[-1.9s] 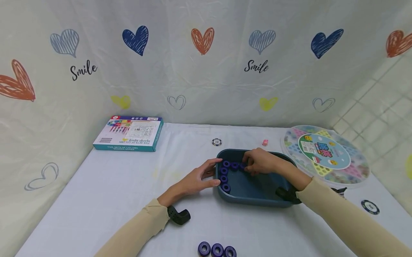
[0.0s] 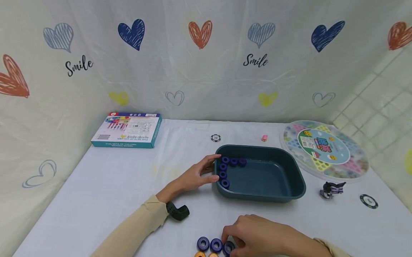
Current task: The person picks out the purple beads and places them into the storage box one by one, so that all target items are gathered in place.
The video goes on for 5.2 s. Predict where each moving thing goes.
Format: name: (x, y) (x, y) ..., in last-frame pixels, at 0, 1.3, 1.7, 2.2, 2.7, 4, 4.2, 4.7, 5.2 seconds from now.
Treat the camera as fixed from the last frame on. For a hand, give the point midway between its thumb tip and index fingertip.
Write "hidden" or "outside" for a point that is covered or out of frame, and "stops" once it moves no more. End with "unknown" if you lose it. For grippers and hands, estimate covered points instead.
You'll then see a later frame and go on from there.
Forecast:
purple ring bead: (229, 248) (253, 231) (252, 232) (253, 205) (251, 175) (251, 163) stops
right hand: (232, 253) (260, 234) (258, 235) (260, 209) (258, 177) (257, 164) stops

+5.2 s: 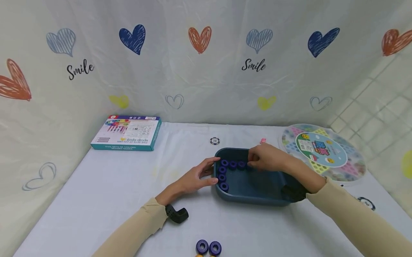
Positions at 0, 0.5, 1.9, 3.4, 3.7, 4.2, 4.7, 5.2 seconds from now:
purple ring bead: hidden hidden outside (256, 233) (255, 233) (255, 230) (256, 190) (246, 165)
right hand: (254, 166) (235, 193) outside (261, 236) (260, 238) (261, 233) (261, 194) (249, 168)

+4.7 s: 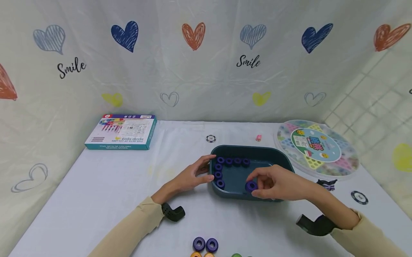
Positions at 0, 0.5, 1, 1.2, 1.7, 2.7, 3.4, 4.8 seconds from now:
purple ring bead: (252, 186) (241, 162) (233, 167) (231, 170) (228, 169) stops
purple ring bead: (212, 245) (212, 245) (212, 245) (212, 245) (212, 245) (212, 245) (212, 245) (229, 236)
right hand: (256, 190) (245, 165) (237, 169) (236, 173) (237, 172) (235, 167) (219, 221) (233, 241)

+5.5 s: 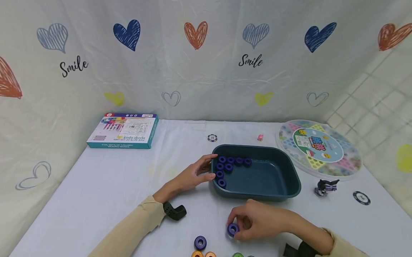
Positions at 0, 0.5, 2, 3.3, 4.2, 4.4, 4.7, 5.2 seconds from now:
purple ring bead: (233, 229) (238, 209) (240, 161) (237, 167) stops
right hand: (238, 234) (243, 213) (245, 164) (247, 170) (230, 191) (220, 213) (205, 244) (208, 245)

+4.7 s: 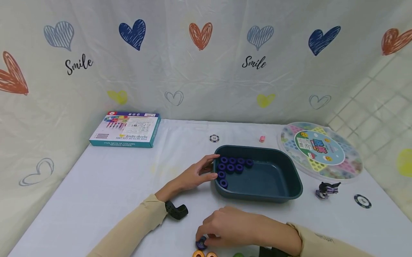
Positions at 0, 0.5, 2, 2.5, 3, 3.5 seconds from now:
purple ring bead: (202, 243) (207, 238) (240, 200) (251, 169) (252, 167) (249, 170)
right hand: (208, 244) (210, 245) (245, 203) (255, 172) stops

